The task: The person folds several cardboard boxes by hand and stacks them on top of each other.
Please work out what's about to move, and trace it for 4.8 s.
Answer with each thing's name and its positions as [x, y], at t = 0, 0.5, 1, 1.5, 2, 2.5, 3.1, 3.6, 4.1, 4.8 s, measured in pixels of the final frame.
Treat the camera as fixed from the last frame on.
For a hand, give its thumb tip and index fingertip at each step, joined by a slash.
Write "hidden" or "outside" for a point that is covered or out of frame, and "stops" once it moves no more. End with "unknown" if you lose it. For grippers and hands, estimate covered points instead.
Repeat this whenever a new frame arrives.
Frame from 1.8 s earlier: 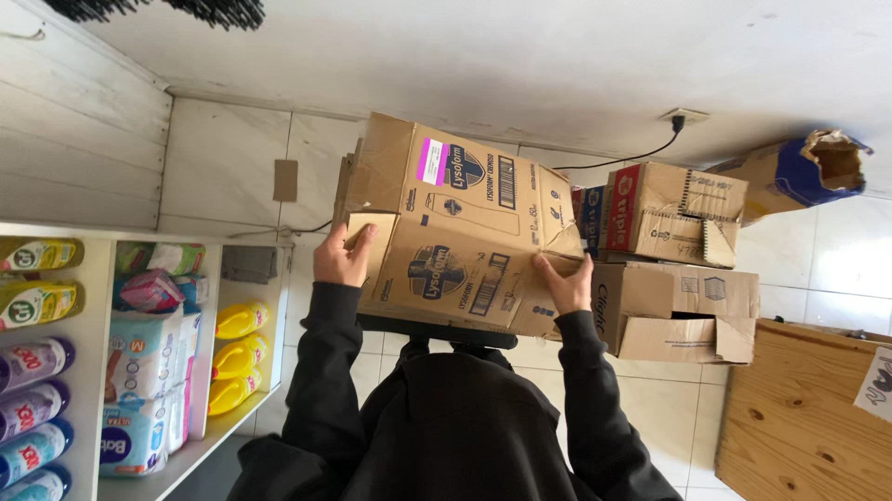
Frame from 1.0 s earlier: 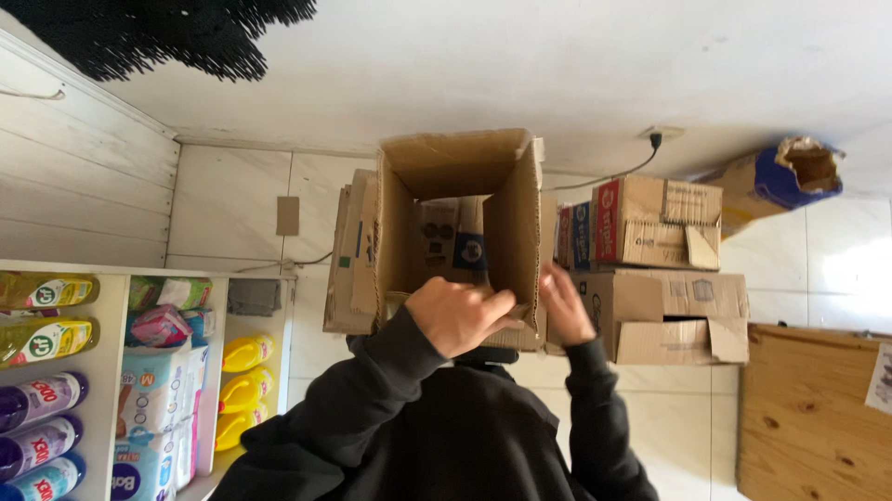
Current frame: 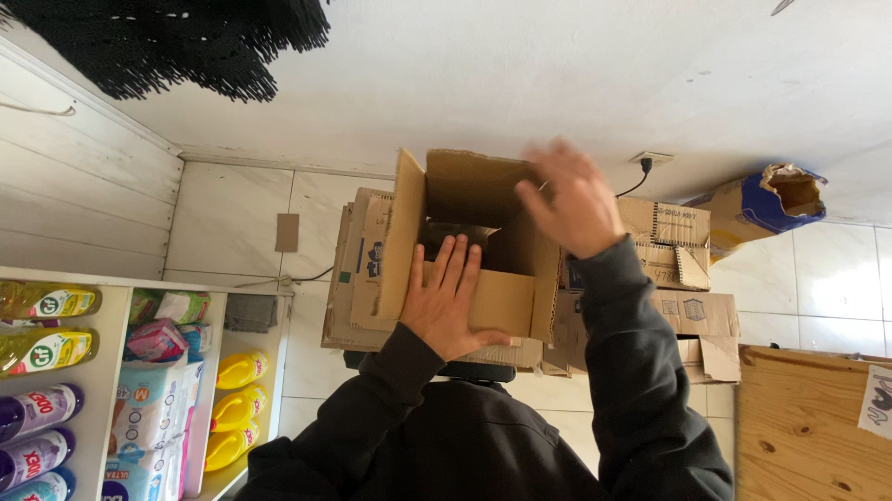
brown Lysoform cardboard box: [474, 250] [478, 265] [478, 270] [488, 268] [494, 262] [472, 265] [453, 260] [456, 256] [455, 259] [457, 265]
left hand: [511, 350]/[481, 250] [473, 297]/[455, 272] [493, 256]/[503, 200] [499, 232]/[500, 212] [498, 197]/[485, 195] [459, 214]/[467, 216] [461, 224]/[464, 211] [440, 202]/[444, 190] [466, 217]/[466, 205] [470, 220]/[456, 207]
right hand: [523, 181]/[541, 132] [507, 213]/[486, 205] [498, 243]/[520, 191] [543, 232]/[541, 180] [547, 248]/[512, 216] [493, 264]/[484, 234] [459, 266]/[486, 229] [424, 285]/[428, 262] [440, 319]/[459, 297] [454, 303]/[453, 294]

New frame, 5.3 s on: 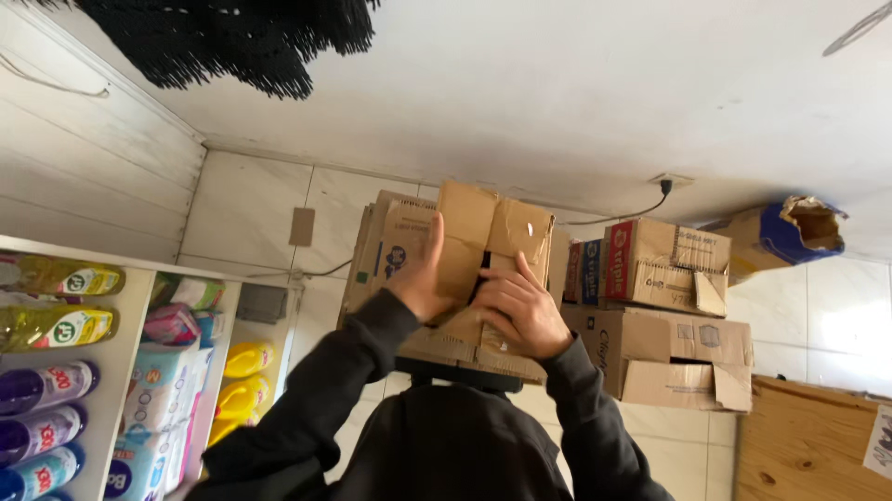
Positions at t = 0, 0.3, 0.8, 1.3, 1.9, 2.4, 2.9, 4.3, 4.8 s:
brown Lysoform cardboard box: [485, 271] [491, 265] [487, 263] [519, 248] [504, 246] [478, 272] [477, 277] [489, 284] [493, 284]
left hand: [474, 307]/[445, 212] [434, 272]/[446, 217] [448, 257]/[421, 226] [384, 249]/[439, 246] [433, 271]/[439, 240] [448, 288]/[433, 234] [439, 266]/[424, 232] [481, 271]/[512, 221] [486, 283]/[510, 231]
right hand: [475, 312]/[478, 300] [464, 287]/[501, 250] [570, 270]/[551, 261] [575, 321]/[564, 281] [566, 317]/[559, 257] [501, 385]/[504, 278] [457, 312]/[501, 217] [531, 271]/[545, 231] [547, 270]/[556, 222]

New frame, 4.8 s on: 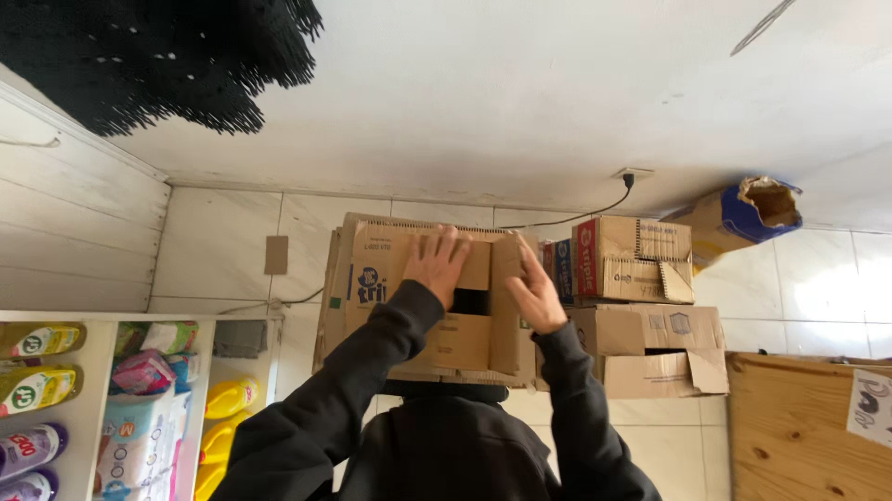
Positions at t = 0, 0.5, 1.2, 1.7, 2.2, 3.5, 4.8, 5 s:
brown Lysoform cardboard box: [463, 299] [463, 299] [457, 300] [446, 306] [435, 309] [438, 322] [456, 312] [448, 321]
left hand: [457, 299]/[475, 246] [456, 265]/[456, 235] [460, 234]/[459, 246] [460, 251]/[458, 251] [452, 268]/[457, 266] [453, 275]/[430, 279] [445, 308]/[438, 262] [455, 350]/[451, 298]
right hand: [513, 281]/[516, 233] [517, 279]/[493, 235] [518, 275]/[483, 260] [498, 272]/[483, 249] [458, 289]/[477, 264] [436, 363]/[442, 334] [447, 375]/[451, 347] [455, 392]/[450, 361]

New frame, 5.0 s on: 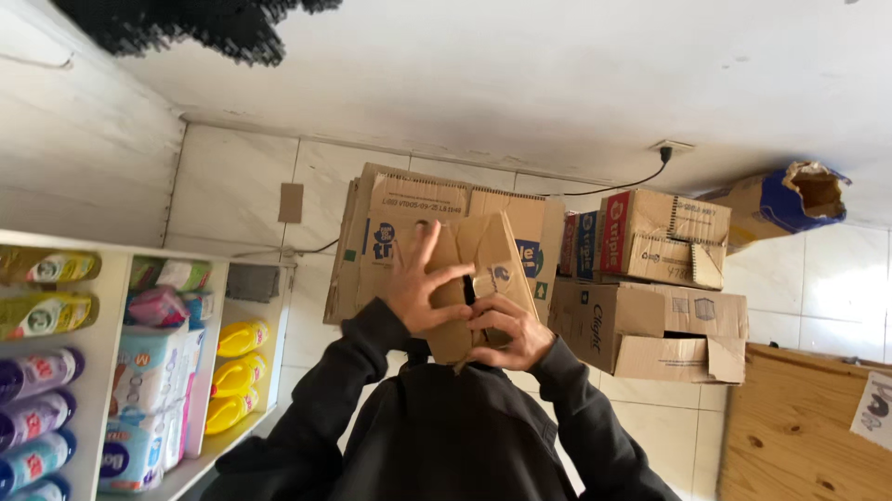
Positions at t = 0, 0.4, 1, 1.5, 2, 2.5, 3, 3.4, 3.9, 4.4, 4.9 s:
brown Lysoform cardboard box: [468, 285] [472, 284] [468, 285] [471, 284] [468, 287] [478, 288] [482, 283] [505, 253] [478, 264] [487, 282] [576, 268]
left hand: [473, 316]/[473, 262] [470, 316]/[459, 280] [476, 328]/[460, 284] [475, 315]/[478, 265] [473, 309]/[471, 267] [455, 300]/[440, 225] [442, 283]/[424, 255] [400, 293]/[443, 260] [493, 326]/[492, 293] [458, 287]/[433, 267] [525, 270]/[510, 227]
right hand: [470, 357]/[467, 326] [485, 329]/[473, 319] [487, 339]/[487, 334] [486, 337]/[476, 305] [484, 336]/[486, 327] [458, 328]/[483, 260] [553, 276]/[537, 271] [616, 338]/[561, 296] [524, 294]/[511, 291] [536, 292]/[525, 291] [591, 324]/[609, 305]

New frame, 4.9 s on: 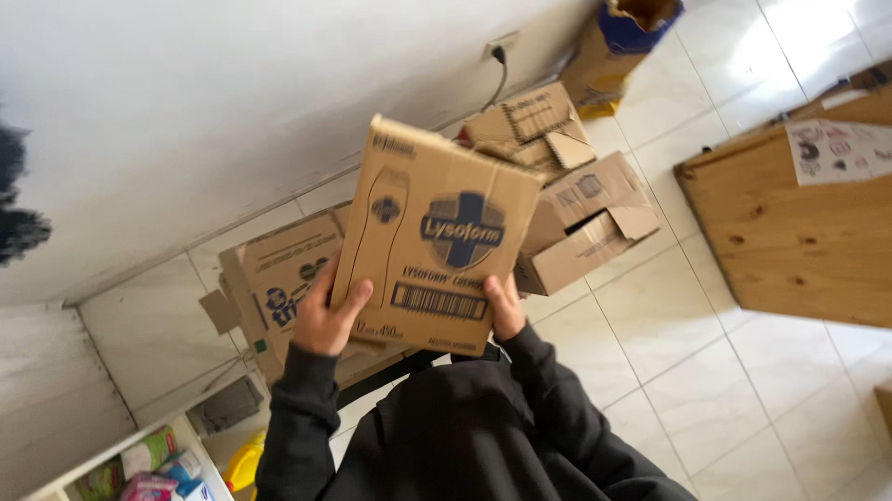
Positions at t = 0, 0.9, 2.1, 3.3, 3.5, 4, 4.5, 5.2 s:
brown Lysoform cardboard box: [435, 239] [608, 104] [572, 92] stops
cardboard box with blue Triple logo: [321, 285] [321, 285] [321, 285] [321, 285] [321, 285] [347, 272] [311, 248] [362, 303]
left hand: [374, 284]/[346, 247] [560, 47]/[547, 45] [548, 98]/[522, 45] [373, 292]/[362, 277] [379, 353]/[360, 301] [363, 337]/[360, 314] [290, 315]/[291, 309] [286, 288]/[280, 286]
right hand: [483, 277]/[494, 245] [612, 159]/[624, 159] [594, 155]/[646, 154] [399, 261]/[395, 263] [410, 300]/[422, 273] [441, 303]/[462, 269] [418, 263]/[428, 216] [414, 230]/[399, 178]

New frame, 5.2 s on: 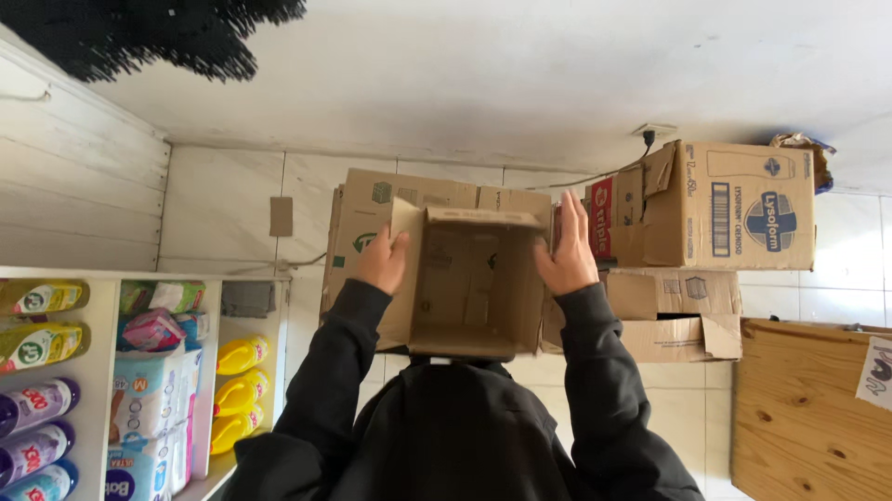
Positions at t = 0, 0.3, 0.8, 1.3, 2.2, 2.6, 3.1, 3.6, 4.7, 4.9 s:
cardboard box with blue Triple logo: [474, 278] [472, 274] [475, 266] [484, 271] [479, 274] [483, 265] [486, 259] [470, 257] [477, 262] [477, 262]
left hand: [402, 231]/[390, 226] [407, 231]/[396, 222] [415, 229]/[401, 220] [443, 234]/[434, 189] [488, 267]/[487, 214] [495, 235]/[490, 204] [502, 203]/[483, 195] [479, 270]/[472, 253] [467, 278]/[449, 212] [430, 248]/[401, 241]
right hand: [538, 244]/[554, 195] [434, 351]/[437, 237] [459, 297]/[470, 226] [505, 257]/[586, 214] [492, 286]/[524, 230] [544, 279]/[541, 223] [503, 283]/[485, 247] [474, 287]/[467, 267] [483, 293]/[504, 248] [543, 240]/[544, 237]

